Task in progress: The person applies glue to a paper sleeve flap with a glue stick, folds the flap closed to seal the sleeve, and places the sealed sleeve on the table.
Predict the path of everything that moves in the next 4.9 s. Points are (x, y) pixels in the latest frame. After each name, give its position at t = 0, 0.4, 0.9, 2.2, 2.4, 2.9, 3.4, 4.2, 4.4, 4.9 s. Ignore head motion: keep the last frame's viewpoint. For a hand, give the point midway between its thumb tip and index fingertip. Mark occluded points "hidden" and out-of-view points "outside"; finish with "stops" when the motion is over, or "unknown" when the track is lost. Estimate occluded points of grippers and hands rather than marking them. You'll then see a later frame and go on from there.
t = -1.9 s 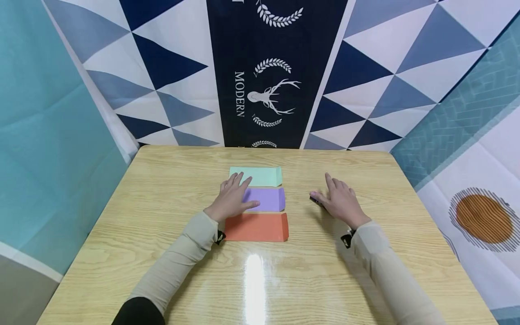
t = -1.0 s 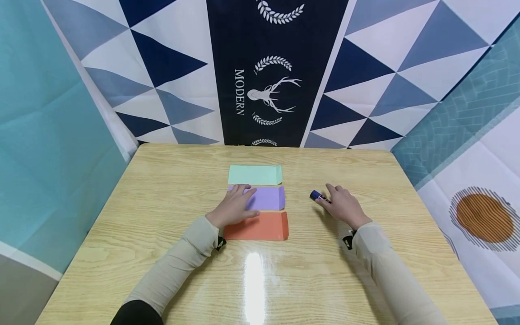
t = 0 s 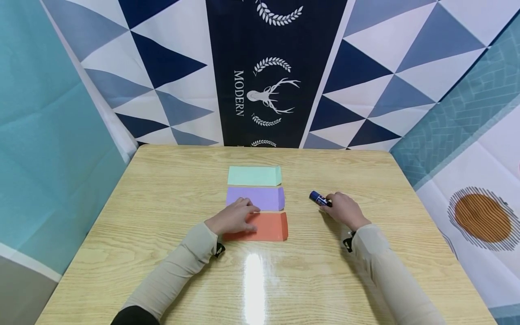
blue and white glue stick: (324, 201) (324, 201) (324, 201) (319, 198) (318, 197) (315, 194) (308, 191) (303, 191) stops
dark blue glue stick cap: (314, 196) (315, 194) (314, 195) (310, 192) (308, 190) (304, 187) (297, 185) (289, 184) stops
left hand: (267, 221) (266, 225) (265, 226) (265, 226) (264, 227) (264, 228) (265, 227) (268, 210) (269, 205) (276, 194)
right hand: (332, 204) (332, 205) (332, 205) (326, 201) (326, 199) (321, 196) (313, 193) (306, 193) stops

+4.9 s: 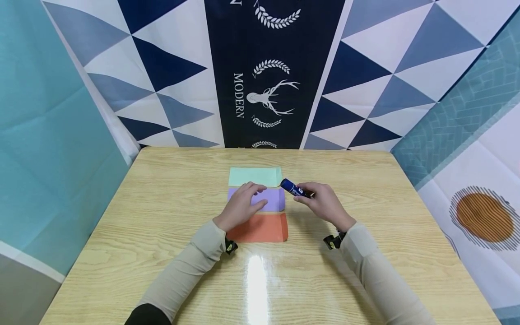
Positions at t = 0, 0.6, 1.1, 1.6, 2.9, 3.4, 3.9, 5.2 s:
left hand: (276, 195) (283, 190) (287, 188) (291, 189) (293, 190) (294, 187) (292, 191) (294, 187)

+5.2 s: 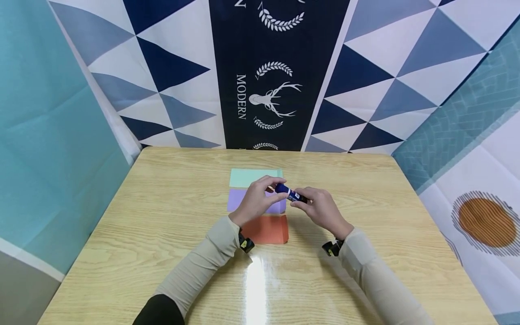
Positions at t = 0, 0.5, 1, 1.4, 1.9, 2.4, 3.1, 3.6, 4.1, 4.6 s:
blue and white glue stick: (297, 197) (297, 195) (298, 195) (298, 197) (297, 197) (297, 196) (301, 196) (304, 195) (308, 193) (309, 192)
dark blue glue stick cap: (282, 189) (282, 188) (283, 188) (282, 190) (281, 190) (277, 189) (274, 183) (275, 179) (279, 177) (284, 183)
left hand: (295, 188) (295, 187) (296, 189) (297, 190) (295, 193) (290, 191) (286, 183) (287, 180) (290, 178) (295, 183)
right hand: (300, 198) (300, 197) (302, 198) (301, 199) (301, 200) (303, 200) (306, 199) (310, 198) (315, 195) (316, 194)

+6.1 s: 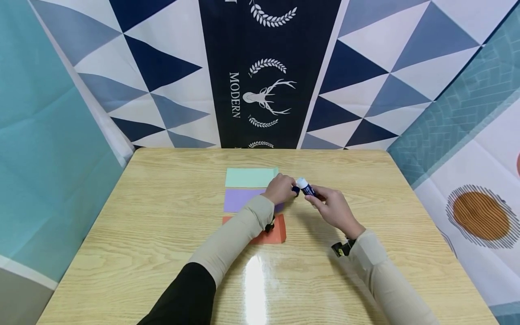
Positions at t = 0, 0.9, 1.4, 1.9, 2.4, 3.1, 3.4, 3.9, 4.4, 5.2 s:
blue and white glue stick: (308, 190) (304, 190) (303, 189) (301, 190) (300, 191) (296, 192) (295, 195) (293, 197) stops
left hand: (305, 191) (300, 180) (293, 181) (288, 183) (285, 186) (293, 189) (295, 192) (298, 195) stops
right hand: (315, 192) (311, 192) (310, 192) (309, 193) (307, 194) (304, 195) (304, 197) (302, 200) (300, 202) (298, 203)

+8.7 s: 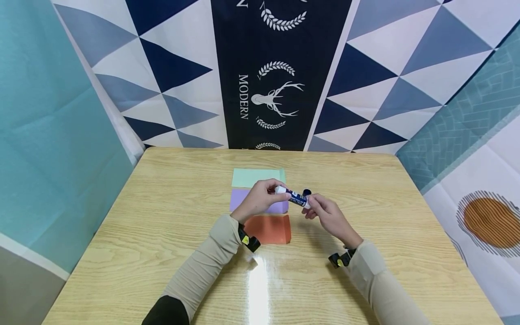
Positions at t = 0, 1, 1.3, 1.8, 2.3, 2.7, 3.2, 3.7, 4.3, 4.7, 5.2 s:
left hand: (298, 193) (298, 195) (298, 194) (298, 194) (298, 197) (298, 196) (299, 199) (298, 201) stops
right hand: (314, 201) (315, 204) (313, 201) (314, 200) (317, 201) (313, 202) (313, 201) (311, 197) (310, 195) (306, 193) (302, 196)

